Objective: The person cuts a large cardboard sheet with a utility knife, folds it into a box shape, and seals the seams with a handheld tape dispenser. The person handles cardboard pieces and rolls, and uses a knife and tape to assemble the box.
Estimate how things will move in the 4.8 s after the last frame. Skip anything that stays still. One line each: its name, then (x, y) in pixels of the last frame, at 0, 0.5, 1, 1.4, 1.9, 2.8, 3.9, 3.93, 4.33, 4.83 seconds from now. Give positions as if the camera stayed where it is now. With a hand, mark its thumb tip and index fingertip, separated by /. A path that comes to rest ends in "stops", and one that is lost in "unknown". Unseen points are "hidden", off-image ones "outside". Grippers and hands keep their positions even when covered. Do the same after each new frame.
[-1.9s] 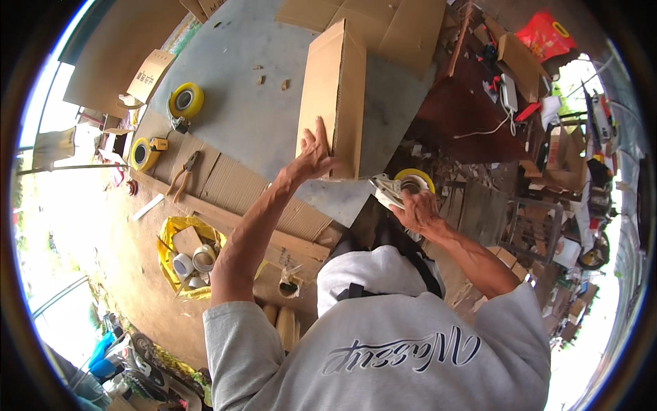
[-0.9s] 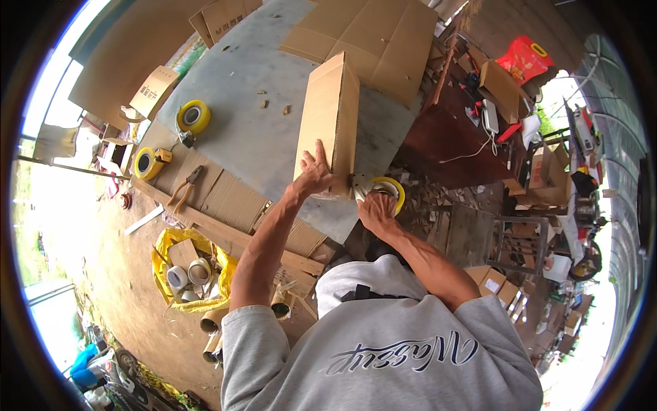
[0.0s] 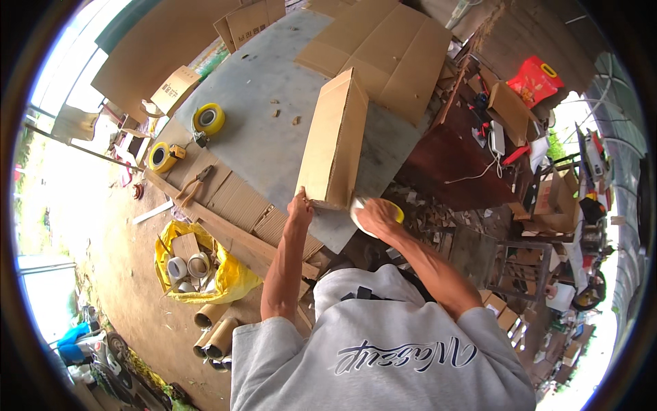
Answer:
long brown cardboard box: (334, 140) (348, 146) (352, 153) (352, 153) (352, 153) (356, 149) stops
white tape dispenser with yellow roll: (376, 215) (396, 203) (386, 239) (361, 249) (328, 237) (335, 229) (388, 209) (389, 208) (387, 212) (385, 220)
left hand: (301, 187)/(304, 196) (314, 187)/(310, 190) (349, 217)/(352, 217) (338, 228)/(343, 234) (301, 198)/(306, 203) (328, 183)/(314, 172) (337, 206)/(328, 165) (337, 206)/(329, 165) (342, 205)/(331, 164) (346, 202)/(334, 165)
right hand: (361, 209)/(371, 212) (393, 204)/(401, 211) (395, 252)/(392, 241) (371, 256)/(370, 251) (327, 244)/(340, 243) (326, 242)/(342, 242) (375, 223)/(388, 218) (375, 222)/(387, 218) (368, 221)/(380, 218) (363, 223)/(372, 228)

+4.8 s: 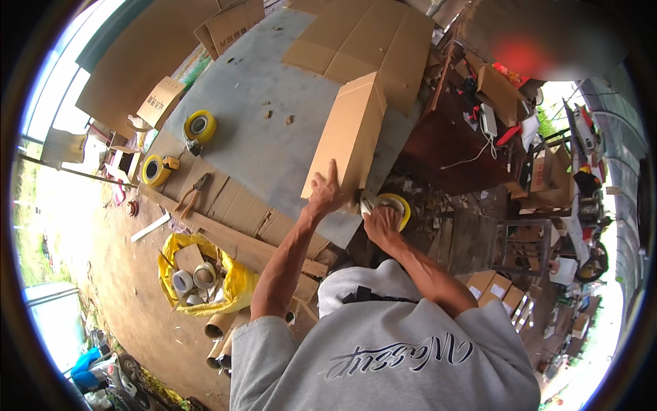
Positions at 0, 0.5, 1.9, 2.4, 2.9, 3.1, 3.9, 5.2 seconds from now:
long brown cardboard box: (347, 141) (341, 139) (326, 149) stops
white tape dispenser with yellow roll: (386, 211) (380, 205) (394, 240) (360, 253) (326, 240) (323, 237) (333, 240) (395, 174)
left hand: (345, 197)/(329, 161) (351, 189)/(327, 160) (359, 224)/(356, 221) (331, 235)/(338, 239) (273, 191)/(278, 194) (279, 184)/(283, 185) (331, 191)/(307, 156) (341, 191)/(313, 161)
right hand: (364, 216)/(374, 220) (363, 211)/(371, 211) (405, 251)/(401, 241) (370, 256)/(373, 253) (327, 251)/(339, 245) (321, 250)/(335, 244) (321, 258)/(337, 253) (376, 182)/(383, 182)

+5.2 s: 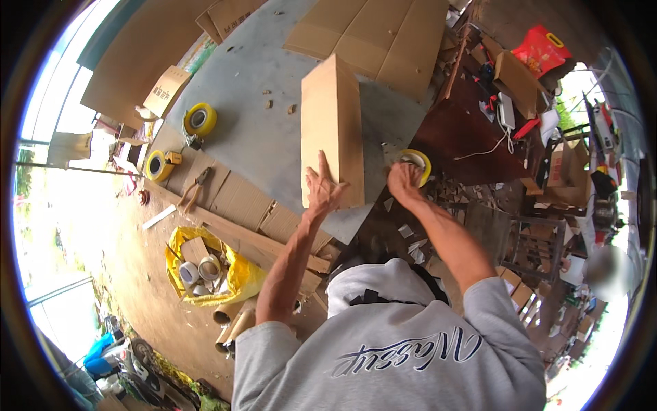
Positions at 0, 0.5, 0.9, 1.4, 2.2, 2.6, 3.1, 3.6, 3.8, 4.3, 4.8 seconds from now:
long brown cardboard box: (333, 134) (333, 137) (330, 136) (324, 144) (352, 134) (352, 134) (352, 134) (352, 134) (352, 134) (355, 133) (364, 140)
white tape dispenser with yellow roll: (408, 165) (399, 212) (367, 219) (405, 127) (408, 184) (382, 211) (363, 206) (360, 208) (355, 207) (350, 206) (373, 219)
left hand: (347, 185)/(317, 152) (324, 206)/(309, 200) (328, 189)/(309, 187) (296, 202)/(302, 203) (345, 192)/(332, 193) (350, 194)/(356, 200) (311, 169)/(310, 172) (299, 168)/(297, 167) (303, 174)/(297, 169) (323, 181)/(312, 173) (348, 178)/(334, 171)
right hand: (387, 173)/(394, 173) (395, 228)/(404, 218) (387, 228)/(387, 215) (412, 140)/(413, 131) (430, 192)/(423, 183) (399, 213)/(397, 209) (372, 202)/(369, 210) (368, 202)/(365, 213) (363, 202)/(363, 212) (350, 201)/(358, 210) (376, 215)/(372, 215)

